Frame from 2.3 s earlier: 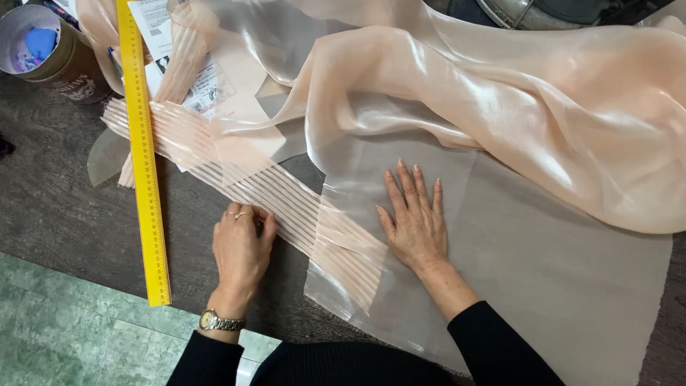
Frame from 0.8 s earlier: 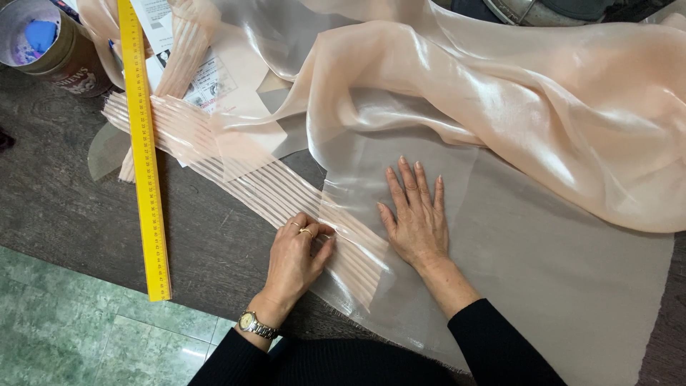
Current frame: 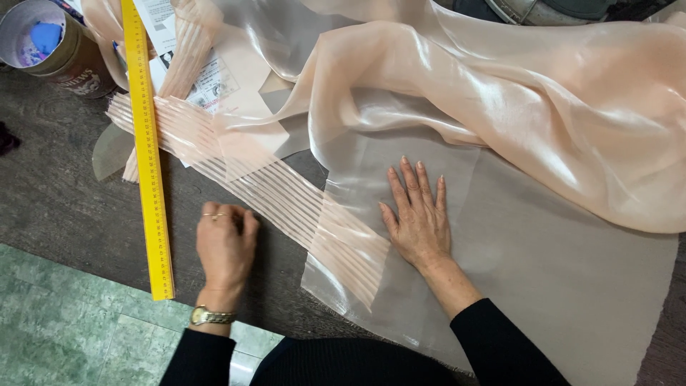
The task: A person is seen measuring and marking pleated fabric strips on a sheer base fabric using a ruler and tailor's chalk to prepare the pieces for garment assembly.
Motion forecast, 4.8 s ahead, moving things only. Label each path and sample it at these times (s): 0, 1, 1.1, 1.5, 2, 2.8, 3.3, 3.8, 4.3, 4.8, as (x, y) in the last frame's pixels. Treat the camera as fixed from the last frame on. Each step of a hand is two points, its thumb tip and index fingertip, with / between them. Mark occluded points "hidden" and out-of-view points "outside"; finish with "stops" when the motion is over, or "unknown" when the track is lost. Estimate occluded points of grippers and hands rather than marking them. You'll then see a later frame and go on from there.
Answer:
left hand: (247, 215)/(243, 218) (262, 225)/(257, 227) (262, 226)/(259, 226) (324, 237)/(329, 229) (321, 241)/(318, 238) (325, 236)/(321, 232) (328, 241)/(325, 236) (309, 237)/(305, 238) (300, 238)/(294, 237) (314, 250)/(306, 256)

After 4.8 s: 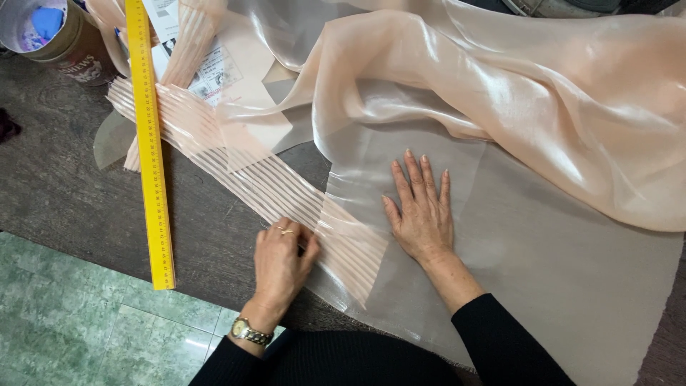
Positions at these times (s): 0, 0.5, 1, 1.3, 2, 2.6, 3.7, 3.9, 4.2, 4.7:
sheer peach organza fabric: (475, 136) (475, 136) (475, 136) (475, 136) (475, 136) (475, 136) (475, 136) (483, 130) (479, 130) (508, 132)
left hand: (316, 242)/(309, 248) (327, 242)/(316, 242) (251, 220)/(246, 223) (292, 228)/(287, 229) (280, 224)/(279, 219) (309, 230)/(310, 217) (366, 231)/(374, 219) (370, 240)/(384, 219) (431, 293)/(441, 287) (323, 217)/(325, 195)
right hand: (385, 199)/(393, 164) (384, 199)/(394, 164) (384, 199)/(394, 164) (384, 199)/(394, 165) (383, 199)/(394, 164) (390, 198)/(398, 163) (543, 208)/(576, 173) (490, 188)/(504, 160) (510, 173)/(513, 172) (657, 224)/outside

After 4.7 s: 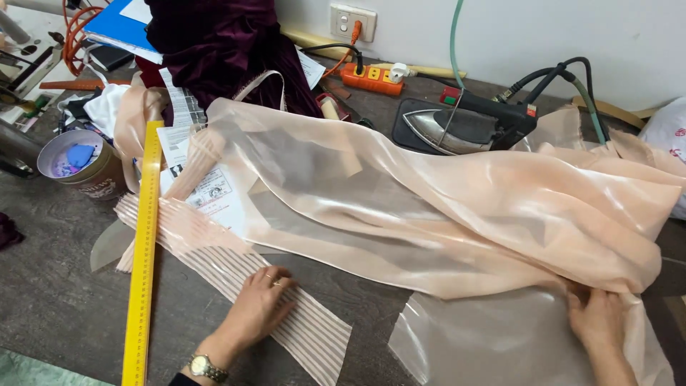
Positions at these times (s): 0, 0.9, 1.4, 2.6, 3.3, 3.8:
sheer peach organza fabric: (450, 225) (438, 233) (420, 236) (386, 246) (401, 231) (410, 250)
left hand: (296, 304)/(298, 285) (276, 231)/(271, 232) (207, 243)/(206, 250) unknown
right hand: (572, 294)/(591, 285) (502, 342)/(505, 335) outside (548, 222)/(549, 204) (552, 230)/(547, 237) (522, 207)/(532, 196)

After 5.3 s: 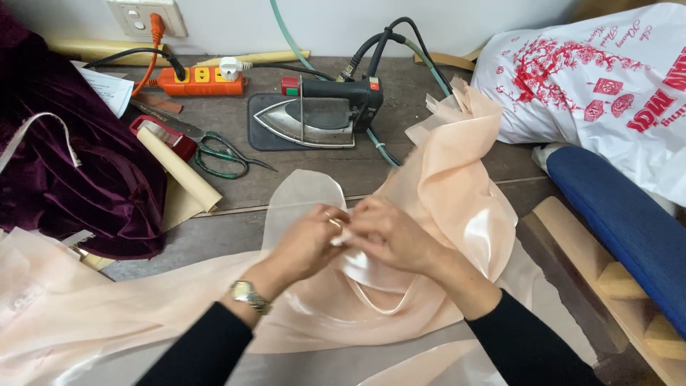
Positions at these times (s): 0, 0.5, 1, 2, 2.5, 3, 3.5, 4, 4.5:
sheer peach organza fabric: (359, 284) (321, 267) (326, 198) (313, 240) (307, 224) (332, 246) (329, 244) (319, 240) (323, 240)
left hand: (344, 250)/(338, 243) (102, 141)/(117, 119) (10, 22)/outside (137, 148)/(134, 161) (114, 256)/(106, 232) (151, 302)/(145, 275) (266, 375)/(283, 335) (239, 365)/(235, 332) (210, 363)/(218, 316)
right hand: (345, 244)/(352, 246) (433, 282)/(434, 269) (633, 208)/(621, 194) (458, 169)/(461, 168) (412, 213)/(410, 190) (473, 342)/(479, 342) (487, 262)/(495, 249) (514, 242)/(508, 250) (513, 260)/(505, 257)

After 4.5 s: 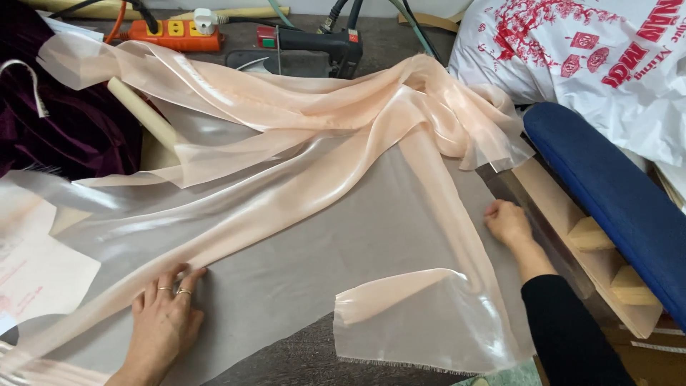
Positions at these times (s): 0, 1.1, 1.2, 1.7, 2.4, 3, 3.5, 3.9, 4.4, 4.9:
sheer peach organza fabric: (305, 198) (327, 203) (327, 201) (309, 185) (306, 179) (318, 205) stops
wide pleated peach fabric strip: (32, 370) (32, 370) (32, 370) (32, 370) (32, 370) (32, 370) (32, 370) (32, 370) (32, 370) outside
left hand: (194, 316)/(200, 272) (189, 283)/(197, 274) (158, 246)/(158, 226) (147, 198)/(142, 199) (159, 140)/(138, 113) (201, 324)/(180, 277) (179, 339)/(154, 299) (187, 304)/(167, 267) (106, 344)/(85, 308) outside
right hand: (492, 219)/(485, 217) (486, 188)/(493, 173) (453, 159)/(461, 148) (410, 132)/(415, 124) (417, 102)/(427, 79) (445, 262)/(455, 236) (444, 275)/(455, 249) (403, 252)/(409, 225) (413, 262)/(422, 234) (409, 267)/(414, 241)

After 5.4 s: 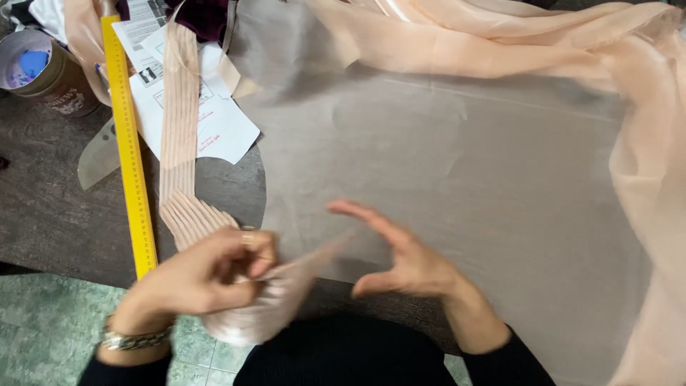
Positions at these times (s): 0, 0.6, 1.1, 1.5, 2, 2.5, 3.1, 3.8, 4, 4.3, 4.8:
wide pleated peach fabric strip: (230, 279) (358, 248) (365, 251) (378, 254) (385, 256) (381, 247) (400, 252) (386, 252) (385, 250) (390, 251) (390, 251)
left hand: (251, 287)/(245, 281) (284, 244)/(276, 248) (253, 232)/(255, 242) (256, 243)/(257, 243) (247, 229)/(252, 214) (247, 237)/(250, 222) (252, 200)/(251, 183) (263, 184)/(264, 175) (281, 212)/(281, 207) (284, 229)/(279, 219) (282, 228)/(278, 223)
right hand: (351, 294)/(334, 208) (484, 251)/(488, 256) (508, 271)/(509, 270) (516, 263)/(515, 261) (535, 255)/(535, 251) (529, 248)/(522, 239) (534, 257)/(531, 251) (547, 247)/(538, 247) (549, 248)/(546, 244) (539, 252)/(537, 248) (539, 253)/(540, 255)

